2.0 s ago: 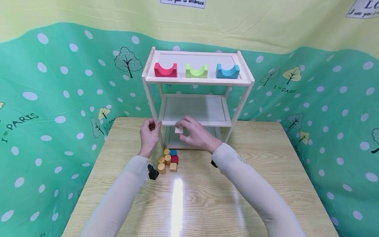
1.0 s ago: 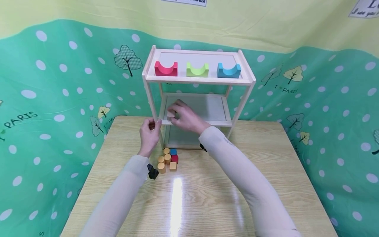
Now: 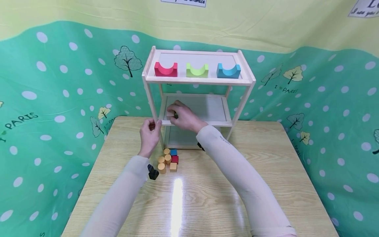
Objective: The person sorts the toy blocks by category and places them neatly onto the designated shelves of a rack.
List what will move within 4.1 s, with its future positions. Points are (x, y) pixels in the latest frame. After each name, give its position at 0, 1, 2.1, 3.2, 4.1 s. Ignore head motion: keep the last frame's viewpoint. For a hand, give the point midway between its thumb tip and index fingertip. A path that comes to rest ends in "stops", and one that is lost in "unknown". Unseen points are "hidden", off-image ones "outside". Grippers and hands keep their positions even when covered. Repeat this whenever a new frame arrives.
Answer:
right hand: (165, 114) (170, 114) (176, 127) (177, 146) (175, 157)

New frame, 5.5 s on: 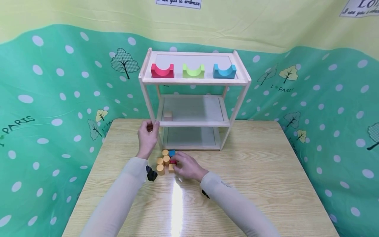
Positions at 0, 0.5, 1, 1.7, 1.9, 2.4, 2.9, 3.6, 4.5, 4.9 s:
orange cube: (172, 169) (172, 168) (172, 168) (172, 168) (174, 169) (175, 170) (176, 170) (180, 168) (186, 151) (187, 143)
right hand: (169, 165) (169, 167) (170, 169) (170, 170) (171, 170) (172, 171) (172, 171) (176, 169) (183, 152) (183, 145)

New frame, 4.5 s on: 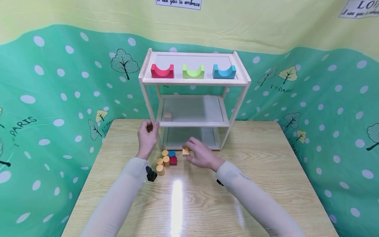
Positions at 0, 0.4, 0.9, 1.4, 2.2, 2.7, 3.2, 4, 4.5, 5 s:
orange cube: (186, 151) (187, 143) (186, 135) (183, 127) (181, 117) stops
right hand: (183, 153) (183, 146) (182, 137) (179, 128) (177, 117) (176, 115) (178, 115) (180, 114) (185, 117) (191, 120)

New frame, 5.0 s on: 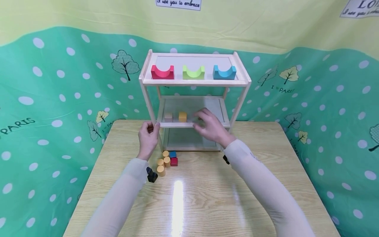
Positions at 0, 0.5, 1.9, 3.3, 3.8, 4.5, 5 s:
right hand: (191, 121) (190, 129) (178, 151) (171, 161) (171, 163) (173, 163) (174, 165)

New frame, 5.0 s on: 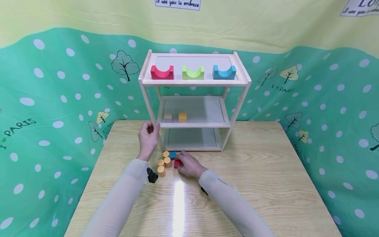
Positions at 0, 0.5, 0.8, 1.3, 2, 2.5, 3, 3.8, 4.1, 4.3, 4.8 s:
red cube: (177, 164) (177, 164) (178, 164) (182, 163) (189, 158) (194, 151) (197, 142) (198, 122) (197, 120) (196, 118) (195, 117)
right hand: (174, 165) (174, 165) (175, 166) (178, 164) (186, 159) (191, 152) (194, 144) (195, 123) (193, 119) (192, 118) (192, 116)

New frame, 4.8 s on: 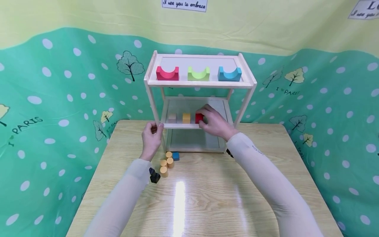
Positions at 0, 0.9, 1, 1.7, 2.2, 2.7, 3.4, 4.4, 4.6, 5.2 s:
right hand: (196, 117) (196, 118) (196, 118) (201, 119) (202, 125) (201, 131) (194, 142) (182, 153) (180, 153) (178, 152)

